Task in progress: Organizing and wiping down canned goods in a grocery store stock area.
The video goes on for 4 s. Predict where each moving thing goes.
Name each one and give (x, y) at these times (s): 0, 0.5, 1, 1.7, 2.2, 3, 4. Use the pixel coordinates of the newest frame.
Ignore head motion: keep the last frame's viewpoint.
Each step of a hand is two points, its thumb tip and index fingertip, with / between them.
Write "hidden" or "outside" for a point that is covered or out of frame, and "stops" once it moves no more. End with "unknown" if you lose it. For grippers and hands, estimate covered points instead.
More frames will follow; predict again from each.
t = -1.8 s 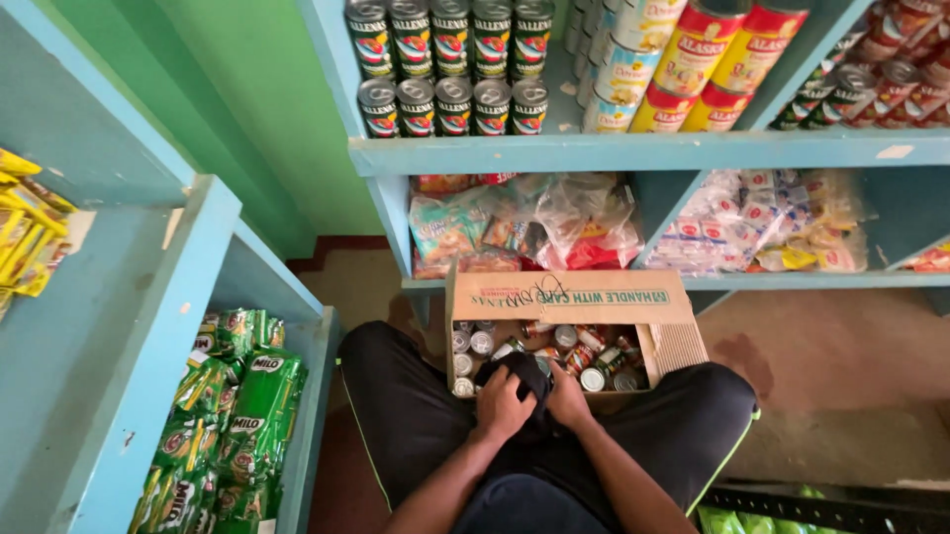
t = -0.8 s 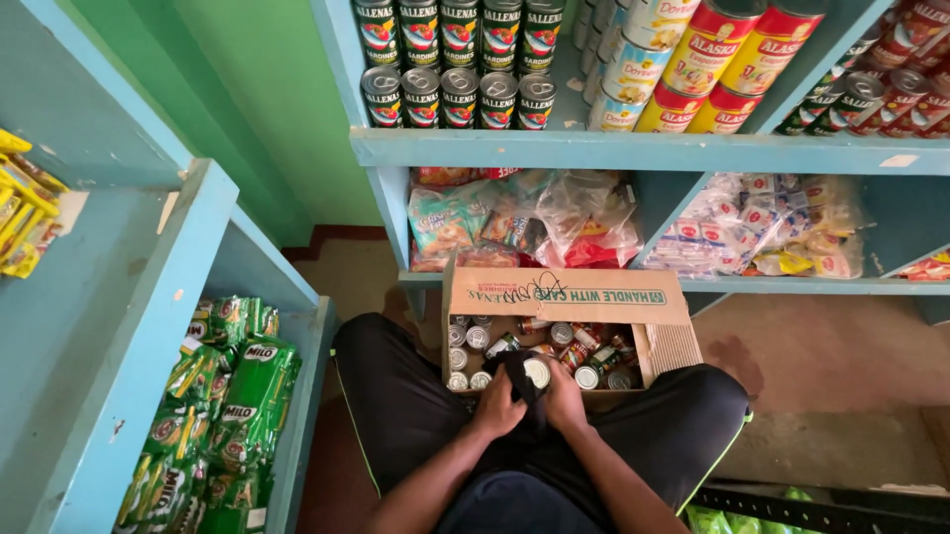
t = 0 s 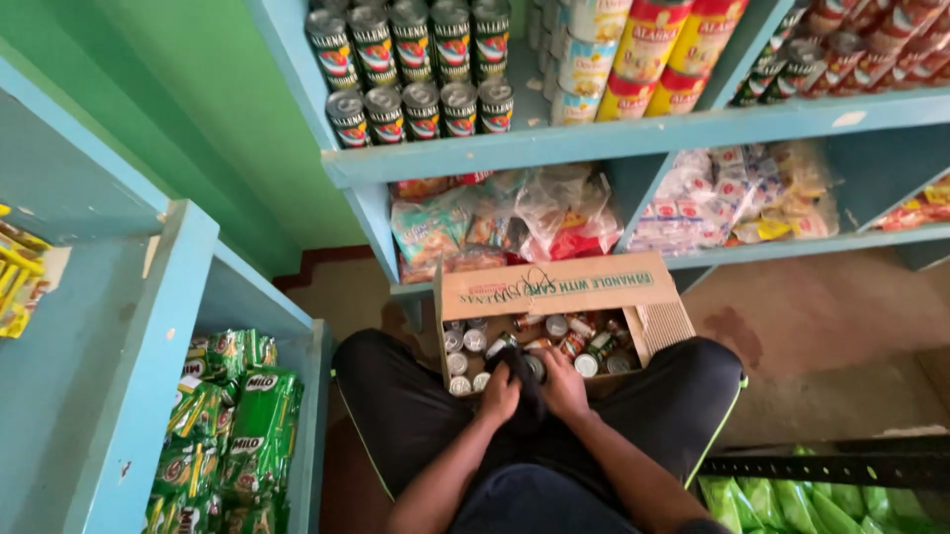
black cloth: (521, 389) (525, 383) (521, 381) (523, 383) (522, 381) (520, 376) (506, 346)
green Ballenas sardine can: (533, 368) hidden hidden (571, 302) (601, 203) (605, 210) (554, 353)
left hand: (521, 371)/(519, 355) (522, 373)/(520, 355) (518, 372)/(519, 354) (510, 368)/(504, 374) (517, 357)/(512, 368) (517, 357)/(523, 342) (529, 346)/(529, 345)
right hand: (531, 374)/(532, 350) (534, 380)/(527, 356) (538, 382)/(527, 356) (549, 307)/(584, 283) (650, 200)/(579, 183) (661, 189)/(581, 187) (564, 336)/(557, 330)

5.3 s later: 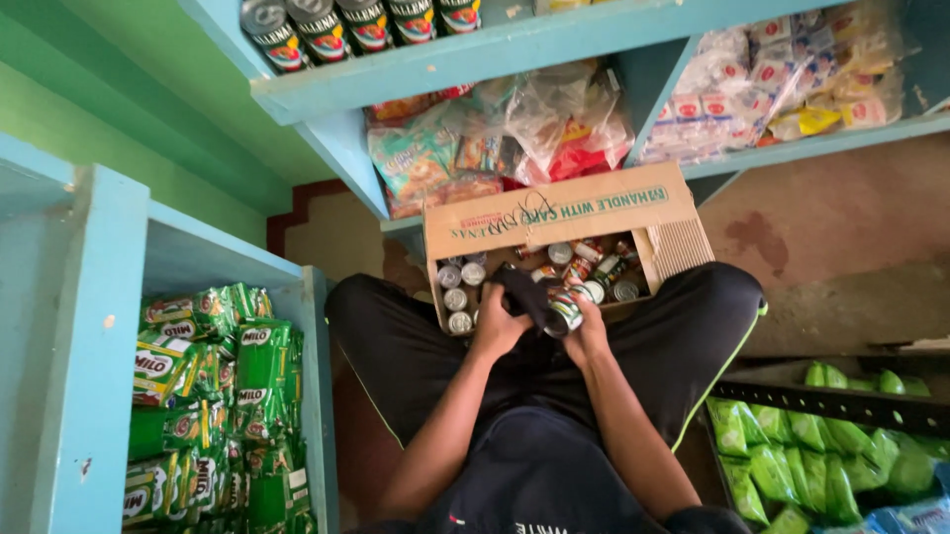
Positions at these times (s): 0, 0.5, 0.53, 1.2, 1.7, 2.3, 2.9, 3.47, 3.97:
black cloth: (522, 294) (532, 294) (532, 294) (520, 306) (515, 299) (510, 306) (506, 312) stops
green Ballenas sardine can: (563, 311) (563, 313) (562, 312) (552, 306) (555, 290) (529, 289) (408, 226) (478, 278) (472, 102)
left hand: (540, 312)/(518, 282) (547, 316)/(527, 288) (545, 316)/(526, 287) (535, 327)/(516, 293) (499, 304)/(503, 291) (535, 329)/(510, 249) (419, 261)/(373, 177) (493, 271)/(483, 220) (479, 143)/(489, 75)
right hand: (579, 294)/(569, 278) (563, 293)/(557, 277) (563, 292)/(557, 277) (559, 289)/(553, 283) (578, 274)/(572, 275) (522, 284)/(556, 237) (572, 291)/(576, 277) (557, 302)/(554, 288) (585, 285)/(579, 280)

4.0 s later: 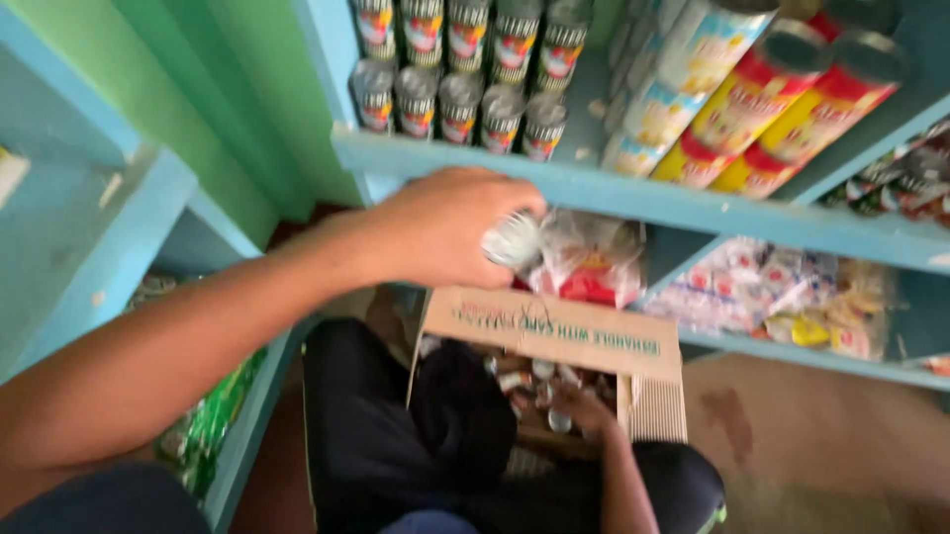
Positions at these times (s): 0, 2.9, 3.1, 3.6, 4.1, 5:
black cloth: (463, 408) (463, 408) (463, 408) (463, 408) (463, 408) (491, 376)
left hand: (506, 279)/(536, 223) outside (99, 15)/outside unknown
right hand: (553, 400)/(549, 392) (531, 369)/(536, 360) (531, 369)/(537, 359) (533, 369)/(537, 360) (530, 375)/(530, 365) (518, 347)/(516, 340)

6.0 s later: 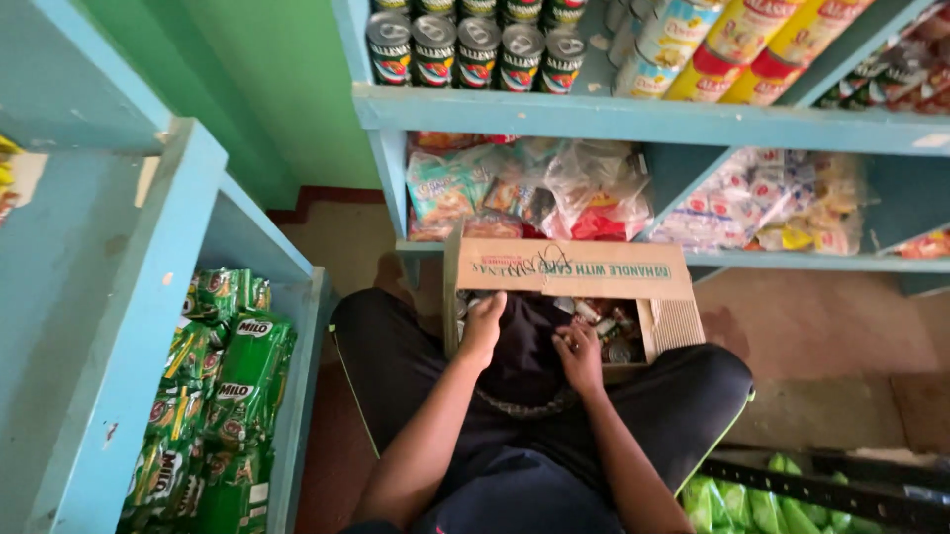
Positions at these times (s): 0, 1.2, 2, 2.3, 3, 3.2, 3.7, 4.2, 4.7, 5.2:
black cloth: (525, 344) (536, 360) (527, 366) (531, 351) (515, 344) (515, 348) (517, 340) (516, 337) (509, 344) (474, 362)
green Ballenas sardine can: hidden hidden hidden (553, 297) (539, 351) (533, 341) (530, 346) (532, 342) (529, 337) (502, 344)
left hand: (502, 292)/(511, 290) (538, 374)/(542, 356) (509, 370)/(514, 368) (499, 347)/(503, 342) (521, 337)/(523, 341) (506, 326)/(515, 327) (524, 331)/(532, 327) (521, 335)/(531, 330) (489, 318)/(505, 308) (485, 346)/(497, 340)
right hand: (556, 336)/(562, 328) (521, 312)/(524, 304) (495, 325)/(509, 303) (550, 309)/(564, 289) (539, 369)/(531, 331) (534, 361)/(532, 324) (526, 366)/(526, 320) (529, 363)/(529, 318) (524, 359)/(525, 316) (501, 370)/(503, 329)

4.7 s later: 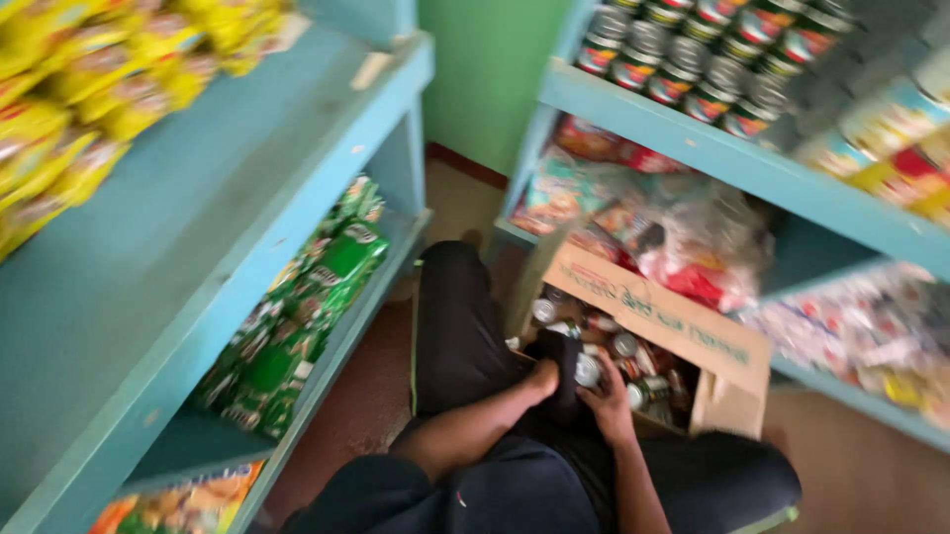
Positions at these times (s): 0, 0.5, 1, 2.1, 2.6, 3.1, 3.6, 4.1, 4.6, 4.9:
black cloth: (558, 368) (525, 370) (533, 377) (543, 376) (541, 380) (542, 379) (543, 377) (549, 385) stops
green Ballenas sardine can: (588, 369) (560, 363) (563, 378) hidden (574, 389) (572, 385) (573, 389) (705, 344) (709, 336) (695, 341)
left hand: (559, 333)/(577, 333) (540, 357)/(551, 358) (546, 344)/(554, 354) (556, 392)/(568, 372) (556, 391)/(567, 374) (554, 386)/(563, 372) (552, 376)/(560, 369) (541, 357)/(552, 350) (548, 357)/(553, 349) (549, 359)/(560, 353)
right hand: (573, 387)/(594, 349) (548, 386)/(567, 350) (549, 398)/(570, 364) (551, 395)/(571, 370) (564, 391)/(583, 371) (559, 394)/(572, 370) (563, 391)/(581, 370) (668, 337)/(727, 332) (670, 333)/(738, 330) (657, 334)/(720, 335)

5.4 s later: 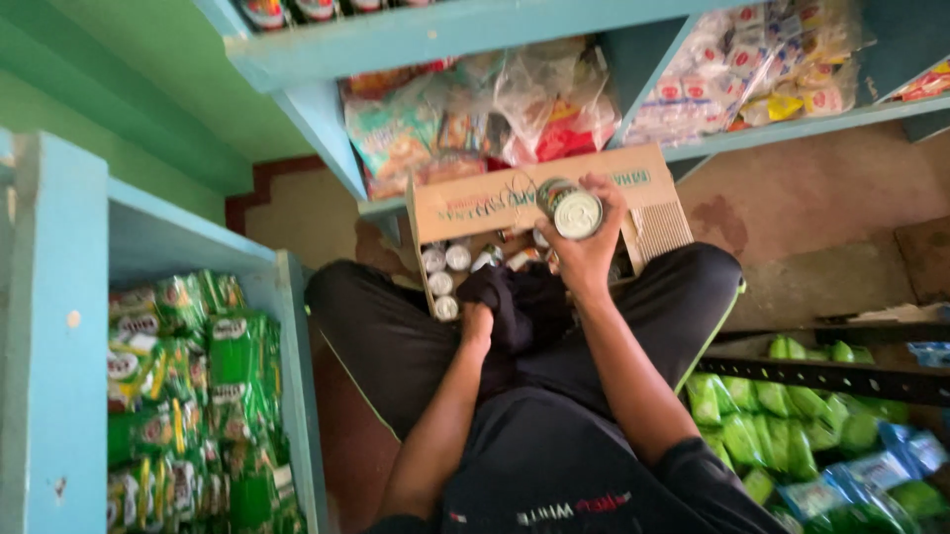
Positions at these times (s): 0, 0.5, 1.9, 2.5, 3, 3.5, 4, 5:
black cloth: (515, 301) (495, 257) (481, 256) (494, 295) (489, 292) (502, 299) (470, 283) (482, 270)
green Ballenas sardine can: (570, 209) (557, 218) (548, 262) (563, 245) (564, 248) (560, 252) (563, 249) (540, 280)
left hand: (488, 284)/(489, 269) (501, 249)/(495, 228) (521, 274)/(514, 267) (505, 292)/(503, 279) (509, 300)/(505, 280) (535, 296)/(524, 276) (507, 288)/(499, 275) (518, 287)/(515, 271)
right hand: (538, 221)/(592, 188) (530, 234)/(569, 196) (551, 286)/(529, 251) (542, 273)/(569, 226) (544, 275)/(570, 227) (558, 276)/(555, 249) (565, 276)/(553, 245) (522, 297)/(520, 261)

